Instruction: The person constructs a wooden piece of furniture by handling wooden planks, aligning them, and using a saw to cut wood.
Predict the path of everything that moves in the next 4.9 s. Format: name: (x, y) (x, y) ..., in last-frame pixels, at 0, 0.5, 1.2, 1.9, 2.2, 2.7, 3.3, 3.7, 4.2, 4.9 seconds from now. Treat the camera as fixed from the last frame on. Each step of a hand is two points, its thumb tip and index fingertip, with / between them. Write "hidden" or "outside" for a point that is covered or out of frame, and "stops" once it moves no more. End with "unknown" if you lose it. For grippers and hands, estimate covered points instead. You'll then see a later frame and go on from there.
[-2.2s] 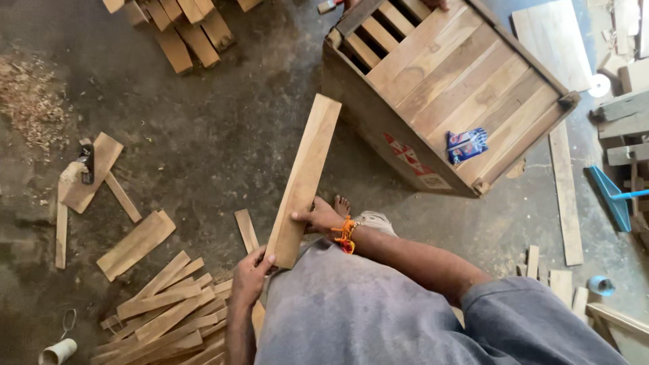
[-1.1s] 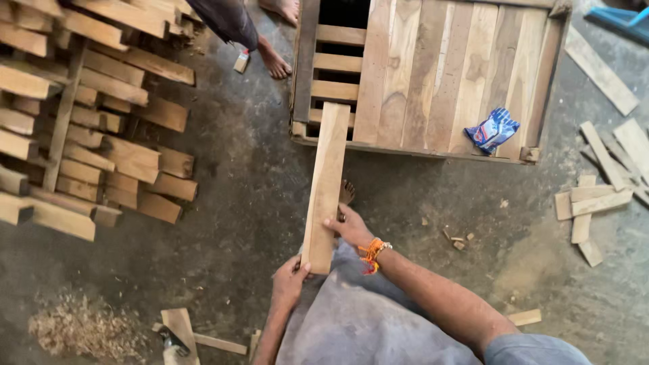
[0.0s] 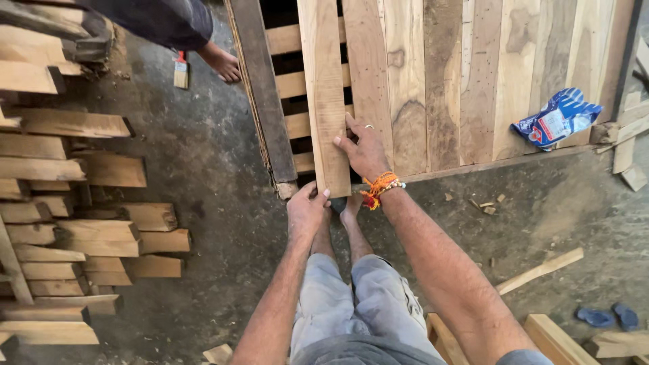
left hand: (327, 190)/(324, 180) (333, 183)/(320, 179) (337, 131)/(303, 103) (330, 290)/(328, 268) (341, 279)/(331, 265) (487, 287)/(467, 268) (594, 235)/(580, 207) (604, 304)/(589, 288) outside outside
right hand: (332, 139)/(342, 109) (342, 168)/(351, 143) (356, 176)/(368, 159) (431, 364)/(438, 350) (452, 364)/(454, 345) (559, 363)/(553, 352) outside outside outside outside

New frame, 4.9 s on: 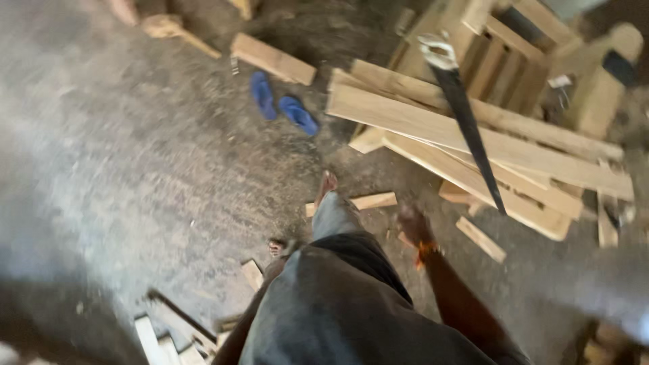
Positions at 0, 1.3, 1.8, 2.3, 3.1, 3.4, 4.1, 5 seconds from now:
hand saw with dark blade and white handle: (461, 114) (444, 112) (442, 115) (458, 90) (455, 42) (455, 41) (499, 102) (514, 173)
left hand: (300, 253)/(299, 250) (334, 153)/(346, 118) (332, 163)/(344, 128) (329, 165)/(345, 126) (326, 161)/(340, 124) (325, 153)/(340, 116) (323, 142)/(339, 106) (451, 57)/(436, 18)
right hand: (389, 206)/(397, 199) (449, 163)/(471, 158) (451, 171)/(478, 174) (448, 155)/(451, 170) (425, 76)/(431, 91) (421, 76)/(432, 89) (458, 136)/(463, 137) (461, 179)/(459, 193)

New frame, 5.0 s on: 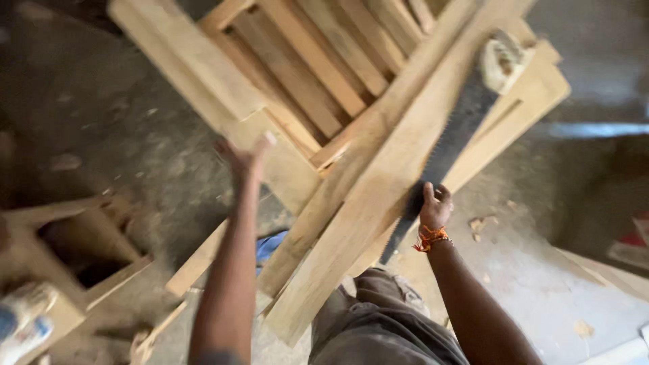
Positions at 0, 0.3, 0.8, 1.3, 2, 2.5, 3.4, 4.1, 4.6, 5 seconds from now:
smooth pale wooden plank: (198, 59) (198, 59) (230, 54) (532, 154) outside outside outside outside outside outside
left hand: (272, 128)/(213, 125) (272, 87)/(201, 82) (260, 164)/(255, 150) (466, 252)/(450, 200) outside outside outside outside outside outside
right hand: (427, 177)/(440, 178) (440, 232)/(462, 220) (466, 326)/(473, 327) (576, 291)/(568, 282) outside outside outside outside outside outside

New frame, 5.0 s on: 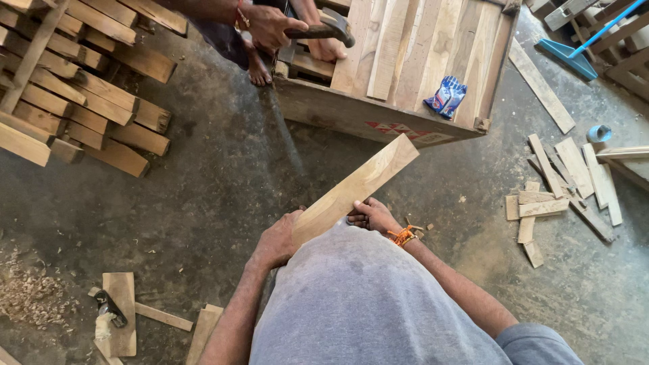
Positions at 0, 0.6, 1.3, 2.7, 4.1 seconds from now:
smooth pale wooden plank: (352, 193) (349, 192) (342, 186) (304, 124) (313, 41)
left hand: (317, 242)/(302, 209) (312, 241)/(303, 217) (307, 238)/(295, 211) (309, 191)/(288, 167) (312, 94)/(288, 78)
right hand: (354, 199)/(352, 204) (351, 197)/(348, 201) (343, 191)/(341, 195) (299, 149)/(304, 135) (312, 47)/(325, 40)

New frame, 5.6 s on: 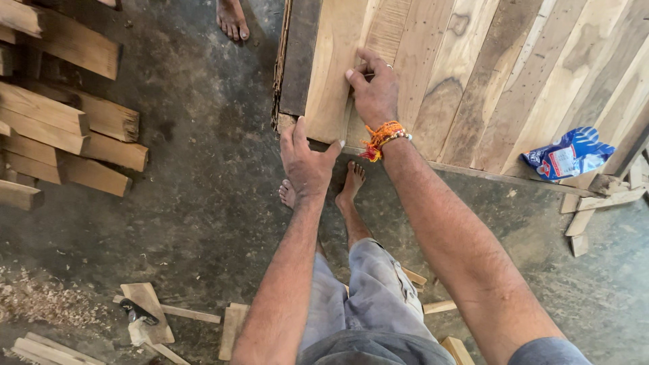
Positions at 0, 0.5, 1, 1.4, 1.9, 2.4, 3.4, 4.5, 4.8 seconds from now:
smooth pale wooden plank: (338, 53) (337, 45) (337, 40) (338, 38) (336, 50) (339, 45) (424, 333) (493, 364) outside
left hand: (343, 136)/(298, 107) (344, 135)/(301, 107) (343, 133)/(299, 104) (343, 132)/(301, 107) (340, 128)/(302, 109) (344, 126)/(303, 111) (304, 276)/(293, 246) (524, 278)/(510, 247) (647, 266)/(631, 236)
right hand: (345, 65)/(355, 38) (343, 78)/(351, 57) (342, 77)/(350, 63) (333, 92)/(348, 65) (332, 108)/(339, 95) (321, 118)/(332, 103) outside outside outside

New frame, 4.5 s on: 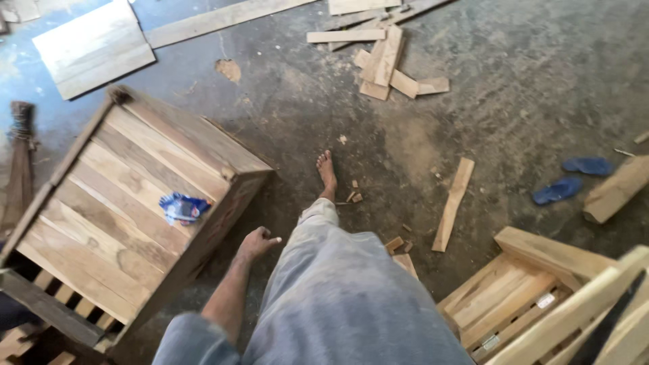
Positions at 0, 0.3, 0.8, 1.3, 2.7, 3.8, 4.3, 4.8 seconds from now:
smooth pale wooden plank: (408, 268) (423, 244) (451, 202) (498, 208) hidden (431, 282) (360, 257) hidden
left hand: (286, 235)/(271, 228) (307, 150)/(291, 147) (343, 129)/(329, 125) (411, 106)/(392, 104) (437, 95)/(421, 88) (460, 145)/(453, 145) (457, 170)/(458, 166) (470, 213)/(460, 228)
right hand: (423, 298)/(424, 290) (434, 246)/(435, 239) (469, 223)/(472, 222) (520, 217)/(519, 220) (421, 266)/(414, 265) (426, 292)/(423, 296) (355, 250)/(350, 252) (306, 209)/(304, 208)

